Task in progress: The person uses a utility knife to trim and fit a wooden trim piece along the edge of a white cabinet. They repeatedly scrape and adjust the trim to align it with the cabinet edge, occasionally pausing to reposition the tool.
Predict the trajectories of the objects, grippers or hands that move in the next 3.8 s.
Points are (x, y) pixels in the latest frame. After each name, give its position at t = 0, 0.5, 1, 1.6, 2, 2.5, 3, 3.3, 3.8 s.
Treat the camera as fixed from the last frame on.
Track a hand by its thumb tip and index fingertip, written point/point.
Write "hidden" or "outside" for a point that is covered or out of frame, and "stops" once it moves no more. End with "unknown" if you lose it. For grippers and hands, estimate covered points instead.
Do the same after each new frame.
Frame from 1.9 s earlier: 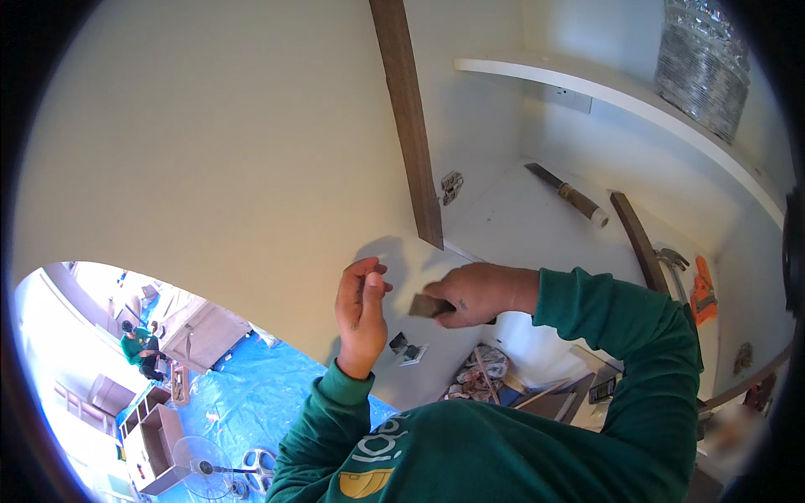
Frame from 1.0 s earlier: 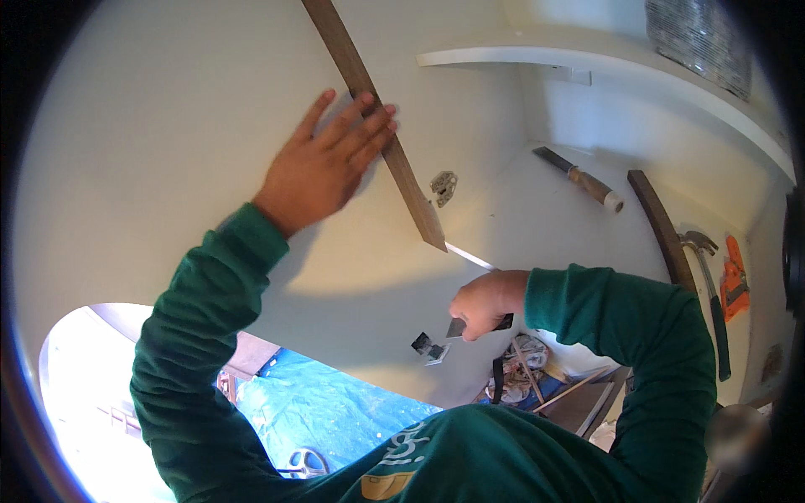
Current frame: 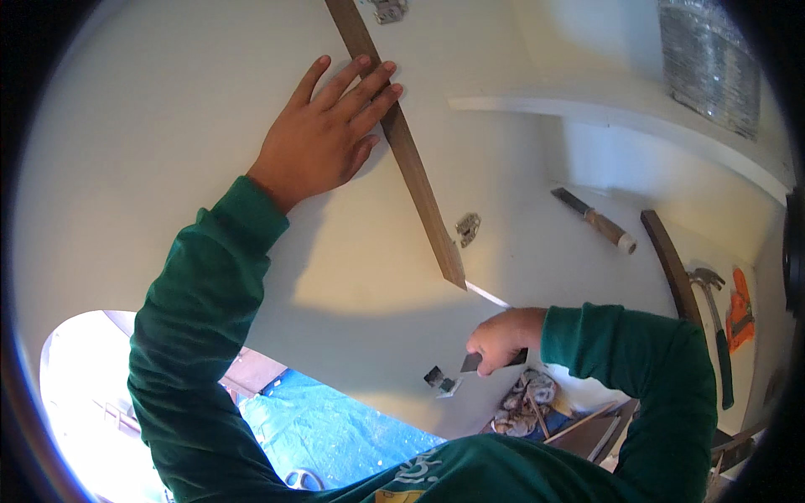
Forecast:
left hand: (367, 134)/(396, 85) outside outside outside outside outside outside outside outside

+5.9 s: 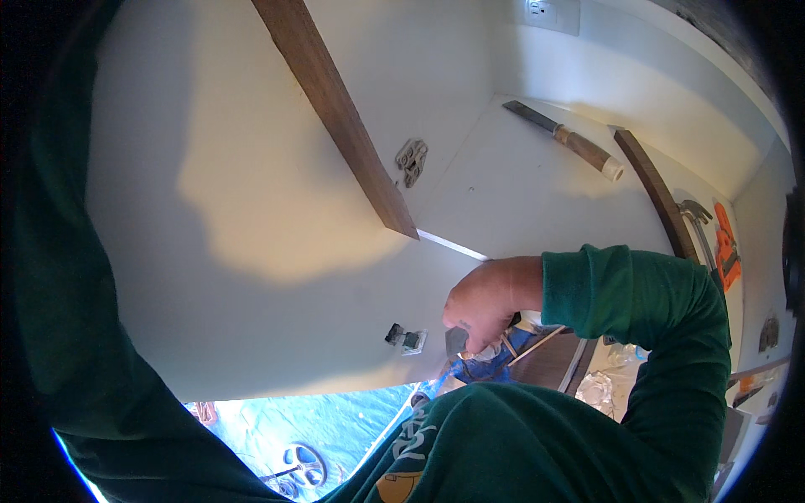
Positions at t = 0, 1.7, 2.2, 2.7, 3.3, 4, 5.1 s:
flat steel blade with dark grip: (468, 334) (465, 330) (407, 309) (435, 264) (427, 254) stops
right hand: (477, 351)/(473, 327) (470, 346)/(469, 324) (404, 334)/(398, 307) (430, 281)/(445, 236) (424, 277)/(434, 233) (424, 284)/(429, 238) (418, 279)/(426, 234)

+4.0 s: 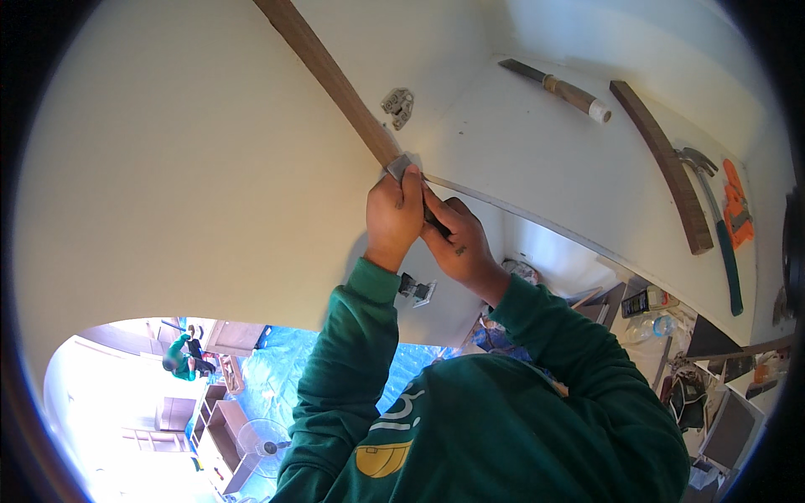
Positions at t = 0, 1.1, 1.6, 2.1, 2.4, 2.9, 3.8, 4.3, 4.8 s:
flat steel blade with dark grip: (421, 201) (422, 196) (423, 194) (423, 187) (421, 192) (420, 189) (415, 189) stops
left hand: (414, 167)/(418, 186) (418, 164)/(414, 181) (415, 165)/(418, 181) (416, 156)/(413, 181) (414, 159)/(415, 182) (414, 156)/(411, 185) (411, 156)/(406, 180) (413, 151)/(405, 171) (412, 154)/(409, 175)
right hand: (421, 228)/(424, 184) (415, 222)/(422, 180) (423, 221)/(423, 179) (415, 215)/(420, 175) (418, 220)/(421, 175) (417, 216)/(419, 179) (407, 216)/(413, 173) stops

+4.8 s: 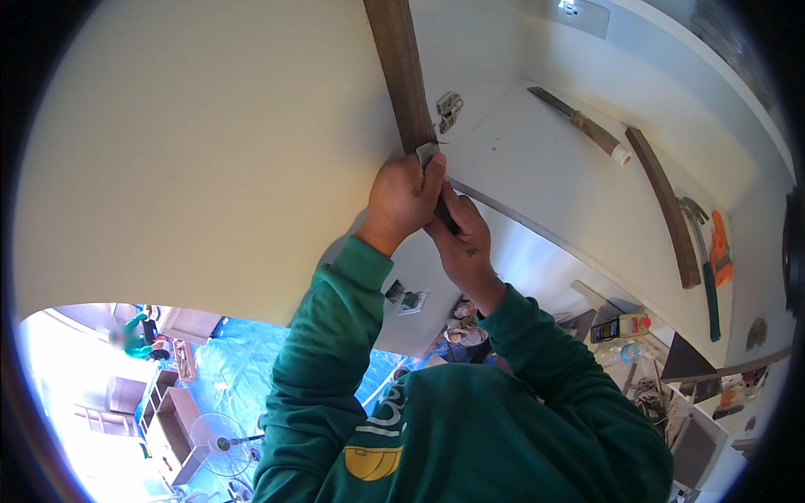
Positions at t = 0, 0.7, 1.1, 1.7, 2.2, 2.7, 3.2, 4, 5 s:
flat steel blade with dark grip: (438, 191) (441, 185) (438, 188) (442, 182) (440, 180) (444, 179) (447, 176) (446, 169) (442, 168)
left hand: (445, 160)/(433, 181) (443, 155)/(432, 173) (441, 154)/(428, 176) (445, 150)/(430, 170) (443, 146)/(432, 168) (448, 143)/(431, 165) (447, 139)/(433, 158) (447, 135)/(431, 156) (448, 132)/(427, 155)
right hand: (426, 219)/(441, 175) (423, 212)/(440, 171) (421, 217)/(438, 170) (420, 210)/(437, 168) (422, 207)/(438, 167) (425, 207)/(441, 165) (427, 202)/(443, 159) (425, 199)/(442, 154) (425, 197)/(437, 154)

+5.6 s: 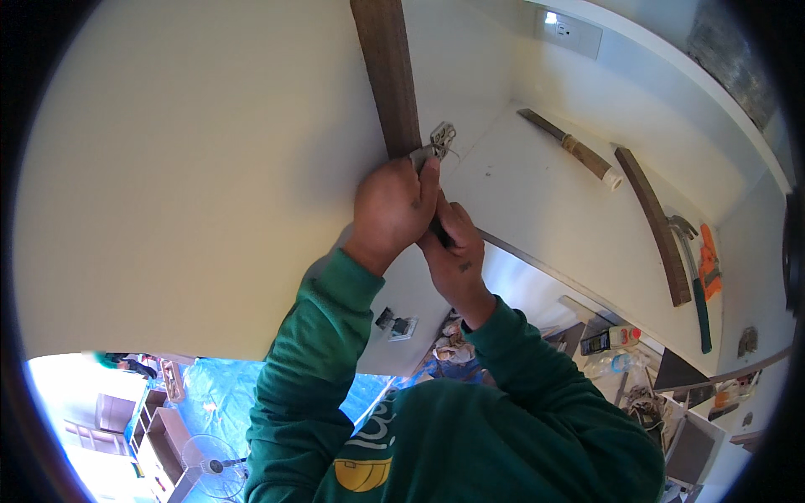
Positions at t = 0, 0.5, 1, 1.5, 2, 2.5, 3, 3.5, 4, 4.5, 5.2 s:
flat steel blade with dark grip: (431, 200) (427, 202) (425, 201) (426, 198) (427, 195) (428, 190) (425, 172) (451, 306) hidden hidden hidden
left hand: (430, 164)/(419, 182) (429, 165)/(414, 185) (430, 164)/(411, 187) (433, 158)/(415, 182) (432, 155)/(413, 180) (434, 152)/(420, 173) (429, 134)/(405, 157) (412, 289)/(400, 303) (409, 201)/(402, 207) (422, 142)/(403, 166) (408, 274)/(409, 263)
right hand: (419, 228)/(427, 186) (416, 230)/(428, 186) (414, 229)/(428, 181) (416, 227)/(429, 178) (415, 225)/(429, 176) (416, 220)/(430, 171) (412, 205)/(428, 157) (453, 328)/(458, 291) (489, 378)/(493, 377) (521, 396)/(523, 403) (504, 364)/(505, 363)

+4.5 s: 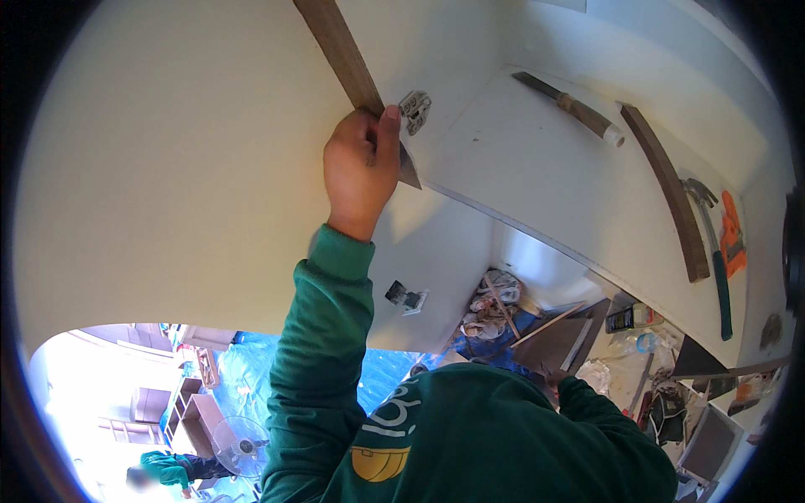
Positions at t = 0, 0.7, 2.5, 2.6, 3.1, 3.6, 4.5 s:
flat steel blade with dark grip: hidden hidden (448, 172) (435, 163) (418, 154) (410, 151) (410, 150)
left hand: (396, 114)/(383, 140) (404, 246)/(404, 235) (271, 377)/(265, 378) (278, 360)/(274, 362) (286, 354)/(286, 350) (286, 358)/(287, 355) (291, 366)/(288, 358)
right hand: (544, 375)/(546, 382) (523, 340)/(525, 339) (433, 196)/(458, 150) (423, 184)/(444, 135) (424, 182)/(424, 129) (397, 168)/(418, 127) (401, 160)/(418, 121)

